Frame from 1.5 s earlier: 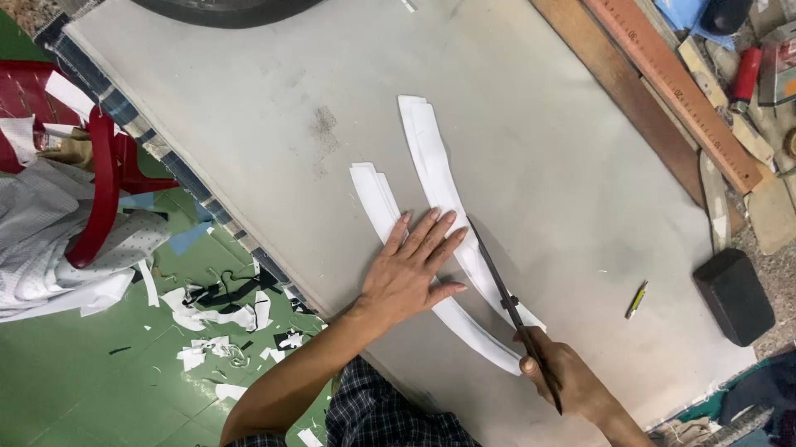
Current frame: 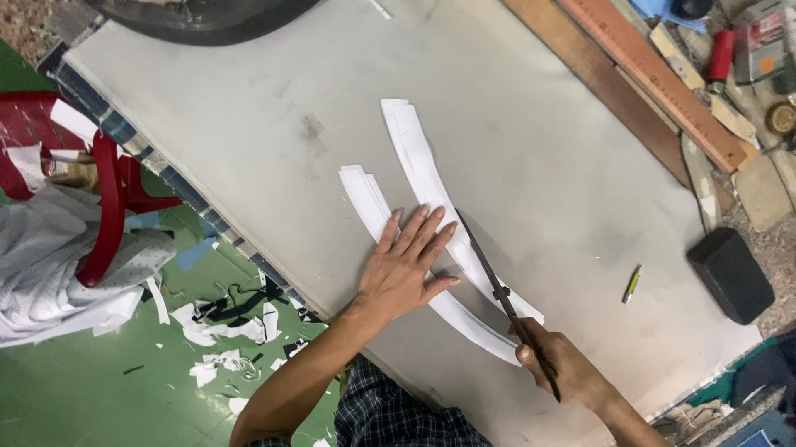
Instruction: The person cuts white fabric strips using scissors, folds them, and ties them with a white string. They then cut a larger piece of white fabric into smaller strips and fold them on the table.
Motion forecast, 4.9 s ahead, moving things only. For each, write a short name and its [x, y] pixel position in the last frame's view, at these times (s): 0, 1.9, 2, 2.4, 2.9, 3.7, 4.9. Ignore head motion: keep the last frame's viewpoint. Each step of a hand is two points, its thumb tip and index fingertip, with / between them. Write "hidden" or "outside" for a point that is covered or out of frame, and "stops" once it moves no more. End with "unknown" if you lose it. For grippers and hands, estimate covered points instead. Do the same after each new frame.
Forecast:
large dark metal scissors: [500, 293] [600, 410] [607, 400] [595, 396] stops
right hand: [520, 348]/[509, 343] [541, 407]/[560, 409] [548, 404]/[574, 401] [509, 398]/[539, 407] [487, 394]/[505, 407] stops

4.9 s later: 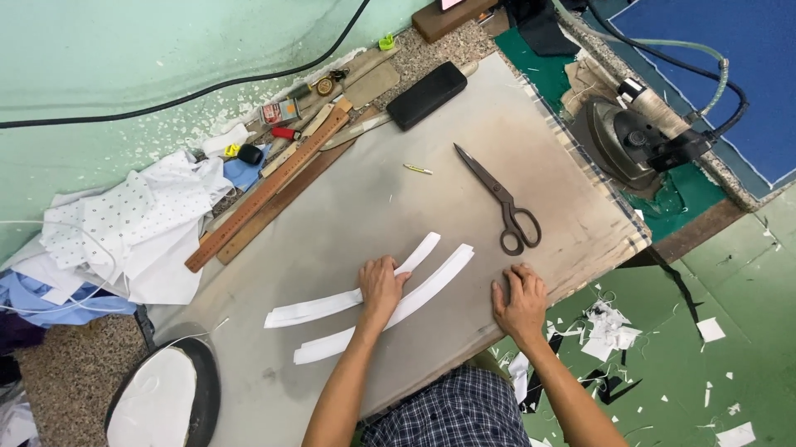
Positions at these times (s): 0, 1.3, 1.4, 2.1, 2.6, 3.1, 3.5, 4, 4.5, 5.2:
curved white fabric strip: [358, 297] [514, 284] [550, 292] [518, 315] [446, 307] [386, 276] [385, 278] [377, 281] stops
left hand: [408, 274]/[395, 270] [451, 342]/[443, 335] [440, 346]/[438, 339] [477, 357]/[499, 304] [381, 365]/[380, 367] [314, 313]/[315, 309] [313, 310]/[310, 301] [386, 301]/[362, 275] [386, 298]/[361, 274] [360, 367]/[340, 344]
right hand: [495, 283]/[505, 273] [569, 240]/[546, 247] [634, 239]/[611, 246] [509, 324]/[483, 324] [507, 247]/[492, 251] [447, 233]/[453, 238] [443, 229]/[459, 221] [387, 300]/[381, 270] [452, 250]/[456, 218] [468, 265]/[472, 252]

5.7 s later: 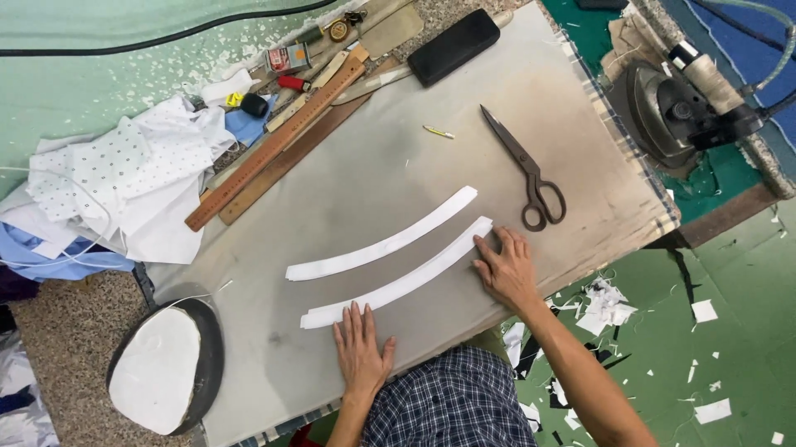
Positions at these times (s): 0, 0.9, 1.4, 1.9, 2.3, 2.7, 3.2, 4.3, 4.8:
curved white fabric strip: [404, 284] [404, 284] [404, 284] [407, 286] [435, 276] [459, 276] [459, 275] [467, 265] [433, 266]
left hand: [394, 338]/[366, 305] [382, 337]/[359, 307] [375, 336]/[355, 306] [386, 320]/[366, 297] [483, 295]/[469, 263] [506, 281]/[509, 276] [495, 281]/[499, 278] [496, 280]/[492, 272] [349, 316]/[347, 315]
right hand: [474, 260]/[476, 235] [480, 243]/[490, 226] [481, 249]/[486, 242] [478, 246]/[491, 225] [487, 276]/[491, 247] [519, 292]/[520, 262] [515, 297]/[522, 280] [490, 250]/[490, 241] [520, 201]/[522, 201]

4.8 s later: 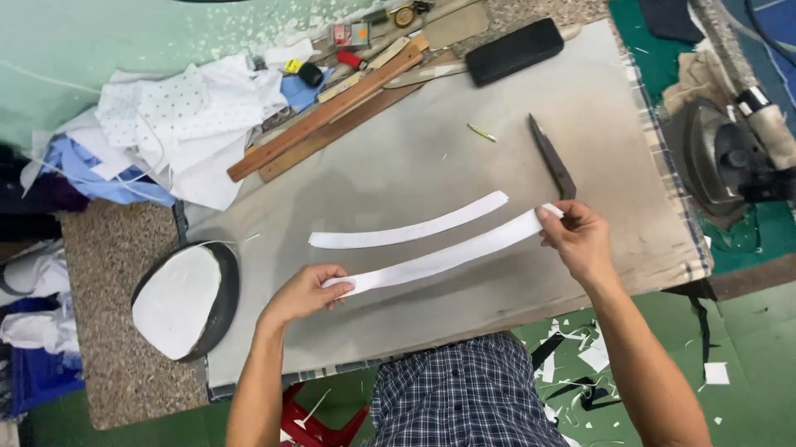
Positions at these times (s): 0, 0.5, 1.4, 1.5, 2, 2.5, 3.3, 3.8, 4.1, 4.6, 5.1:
curved white fabric strip: [412, 232] [412, 232] [412, 232] [412, 232] [412, 232] [401, 234] [426, 248] [422, 258] [415, 244] [411, 208] [417, 226]
curved white fabric strip: [442, 260] [437, 263] [421, 269] [421, 274] [413, 241] [407, 237] [425, 248] [422, 257] [415, 243] [413, 209] [418, 227]
left hand: [354, 288]/[351, 287] [354, 288]/[353, 283] [405, 284]/[395, 266] [405, 284]/[395, 271] [348, 254]/[345, 250] [362, 251]/[355, 227] [374, 258]/[372, 252] [361, 269]/[361, 266] [349, 255]/[349, 252] [332, 231]/[342, 209] [352, 262]/[357, 234]
right hand: [539, 214]/[541, 214] [515, 225]/[520, 223] [474, 256]/[474, 238] [475, 257]/[477, 243] [474, 225]/[474, 223] [462, 217]/[462, 198] [480, 252]/[475, 237] [484, 255]/[485, 249] [485, 234]/[485, 236] [491, 198]/[480, 200] [489, 234]/[480, 219]

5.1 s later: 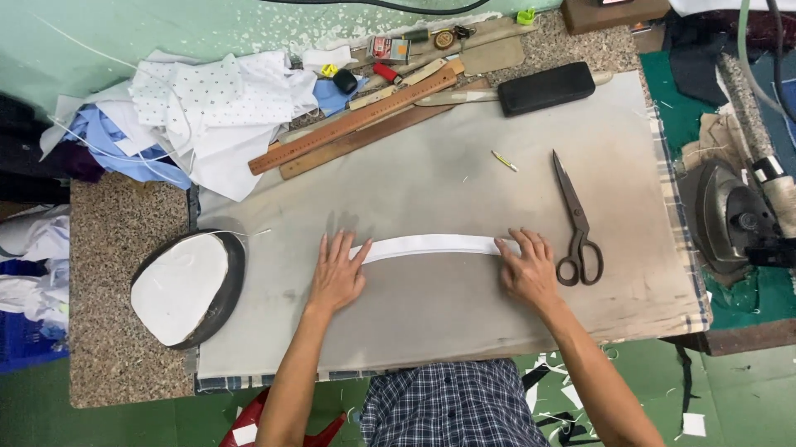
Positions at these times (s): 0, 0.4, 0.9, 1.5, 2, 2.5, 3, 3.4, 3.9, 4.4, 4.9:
curved white fabric strip: [433, 243] [431, 247] [434, 247] [433, 252] [437, 247] [435, 265] [449, 288] [450, 284] [461, 285] [425, 275] [235, 391]
curved white fabric strip: [433, 245] [430, 248] [433, 248] [433, 252] [438, 248] [435, 266] [450, 289] [451, 285] [461, 286] [425, 276] [231, 393]
left hand: [364, 270]/[373, 243] [431, 262]/[424, 231] [426, 254]/[418, 236] [418, 260]/[418, 251] [428, 242]/[444, 243] [435, 258]/[452, 260] [458, 277]/[478, 262] [449, 278]/[453, 242] [447, 303]/[467, 263] [421, 290]/[432, 296] [219, 381]/[236, 364]
right hand: [503, 261]/[496, 245] [443, 260]/[444, 233] [453, 251]/[456, 233] [461, 256]/[454, 249] [461, 242]/[453, 236] [450, 282]/[456, 255] [449, 282]/[450, 260] [440, 309]/[438, 278] [453, 303]/[454, 294] [429, 258]/[427, 247] [228, 230]/[234, 216]

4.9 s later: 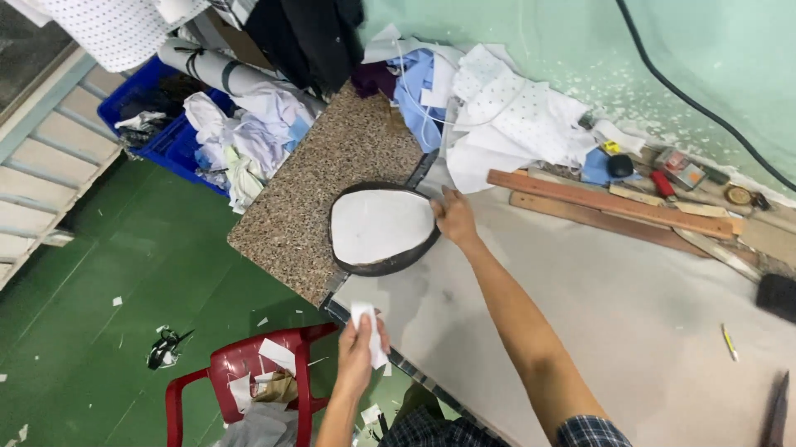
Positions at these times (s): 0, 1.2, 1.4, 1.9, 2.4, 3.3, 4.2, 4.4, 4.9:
curved white fabric strip: [367, 333] [380, 338] [425, 288] [387, 358] [453, 302] outside [590, 361] [603, 362] [627, 389]
curved white fabric strip: [367, 333] [380, 338] [425, 288] [387, 358] [453, 302] outside [590, 361] [603, 362] [627, 389]
thin white string: [429, 189] [443, 207] [451, 208] [447, 218] [549, 323] outside [730, 442] outside outside
left hand: [367, 316]/[382, 312] [378, 317]/[392, 313] [421, 281]/[434, 282] [382, 334]/[393, 338] [455, 287]/[461, 291] outside/[602, 446] [602, 369]/[592, 365] [607, 373]/[597, 369] [619, 411]/[610, 405]
right hand: [434, 202]/[441, 194] [464, 240]/[467, 252] [541, 301]/[541, 305] [442, 241]/[449, 230] [566, 351]/[565, 349] [713, 437]/[719, 446] [607, 430]/[607, 433] [614, 427]/[616, 412] [574, 407]/[571, 404]

